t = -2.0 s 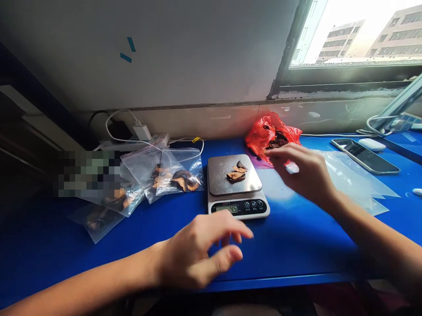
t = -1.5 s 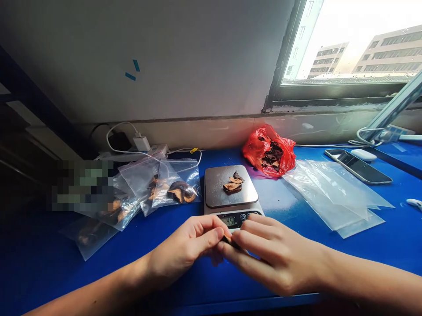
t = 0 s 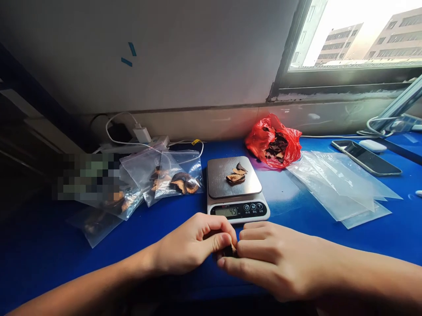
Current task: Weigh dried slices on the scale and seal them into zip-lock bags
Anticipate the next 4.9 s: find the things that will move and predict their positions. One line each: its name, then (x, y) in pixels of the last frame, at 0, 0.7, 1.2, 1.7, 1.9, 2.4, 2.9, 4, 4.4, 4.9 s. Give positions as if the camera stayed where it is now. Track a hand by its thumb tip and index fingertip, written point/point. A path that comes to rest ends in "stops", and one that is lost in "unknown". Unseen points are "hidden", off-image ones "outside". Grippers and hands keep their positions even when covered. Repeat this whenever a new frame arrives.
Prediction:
oval tan dried slice: (228, 251) (233, 252) (216, 177) (225, 172) stops
left hand: (245, 240)/(233, 255) (241, 237)/(233, 256) (212, 178)/(215, 178) (219, 173)/(223, 171) (206, 172)/(209, 175) (191, 176)/(191, 173) (193, 180)/(195, 177) (197, 186)/(199, 181) stops
right hand: (241, 274)/(224, 272) (240, 272)/(233, 276) (260, 189)/(247, 180) (266, 173)/(257, 166) (278, 162)/(270, 158) (290, 145)/(284, 148) (269, 145)/(272, 144) (246, 188)/(240, 189) (246, 191)/(239, 187) (260, 149)/(261, 145)

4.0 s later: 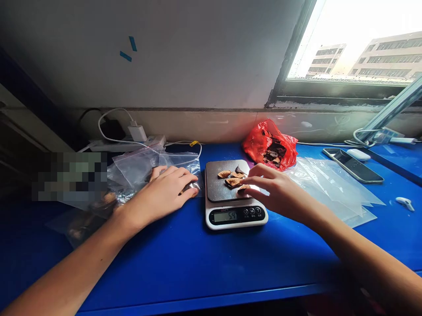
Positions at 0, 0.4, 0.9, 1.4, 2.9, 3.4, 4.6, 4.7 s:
curled thick dried slice: hidden hidden hidden hidden (275, 153) (275, 155) (249, 179) (249, 179)
left hand: (196, 187)/(198, 182) (196, 188)/(198, 182) (195, 188)/(198, 183) (196, 189)/(199, 183) (194, 194)/(198, 183) (195, 197)/(198, 185) (193, 202)/(198, 185) (193, 202)/(198, 186)
right hand: (247, 190)/(240, 191) (247, 193)/(239, 189) (258, 152)/(259, 148) (279, 145)/(279, 141) (275, 158)/(274, 156) (279, 158)/(280, 156) (262, 172)/(266, 179) (269, 164)/(274, 173)

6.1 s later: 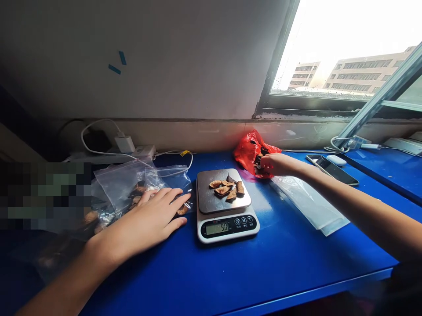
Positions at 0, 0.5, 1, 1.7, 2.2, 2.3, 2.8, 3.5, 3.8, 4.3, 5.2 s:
small dark dried slice: hidden hidden (253, 167) (221, 176) stops
thin dried sliver: hidden hidden hidden hidden hidden hidden hidden hidden hidden (259, 164) (209, 180)
right hand: (260, 172)/(261, 169) (261, 168)/(257, 170) (260, 165)/(253, 165) (250, 169)/(246, 170) (300, 170)/(300, 166) (299, 172)/(298, 168) (299, 169)/(300, 167) (298, 162)/(295, 161) (264, 168)/(262, 167) (263, 165)/(261, 166) (216, 170)/(211, 173)

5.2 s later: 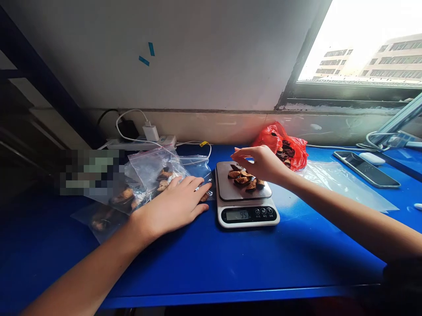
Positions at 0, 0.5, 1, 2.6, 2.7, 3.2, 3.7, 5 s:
right hand: (236, 159)/(230, 162) (328, 157)/(316, 151) (324, 174)/(314, 168) (307, 165)/(311, 164) (307, 164)/(312, 166) (299, 159)/(295, 161) (275, 161)/(277, 166) (264, 158)/(268, 160)

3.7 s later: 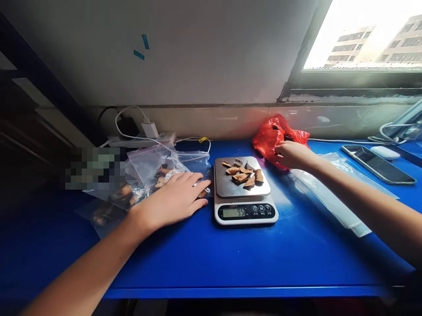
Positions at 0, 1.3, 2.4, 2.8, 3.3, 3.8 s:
right hand: (276, 157)/(278, 162) (265, 154)/(268, 156) (282, 144)/(278, 143) (287, 148)/(284, 148) (276, 149)/(280, 150) (278, 151)/(276, 148)

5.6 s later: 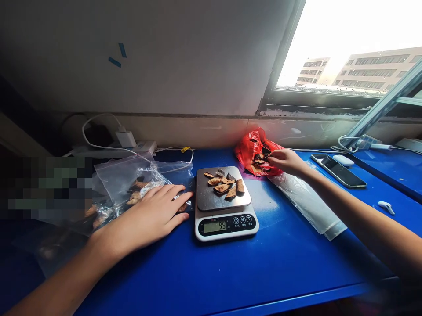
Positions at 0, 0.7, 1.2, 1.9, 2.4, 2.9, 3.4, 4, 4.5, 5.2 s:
small dark dried slice: (220, 173) (220, 173) (220, 173) (221, 173) (219, 172) (168, 179) (183, 186) (188, 191) (187, 196) (190, 200)
flat dark dried slice: (266, 158) (253, 166) (238, 177) (243, 176) (246, 175) (251, 175) (245, 177) (230, 160) (217, 173) (217, 173)
left hand: (185, 211)/(191, 196) (205, 171)/(207, 172) (208, 177)/(207, 177) (217, 170)/(217, 170) (220, 172)/(226, 165) (174, 180)/(172, 173) (190, 192)/(186, 180) (195, 192)/(192, 188) (191, 197)/(189, 195) (192, 201)/(190, 197)
right hand: (266, 158)/(268, 164) (258, 164)/(259, 168) (241, 173)/(242, 177) (246, 172)/(245, 177) (249, 172)/(248, 176) (254, 171)/(254, 175) (249, 177)/(249, 178) (233, 158)/(232, 161) (232, 161)/(230, 157) (263, 175)/(262, 175)

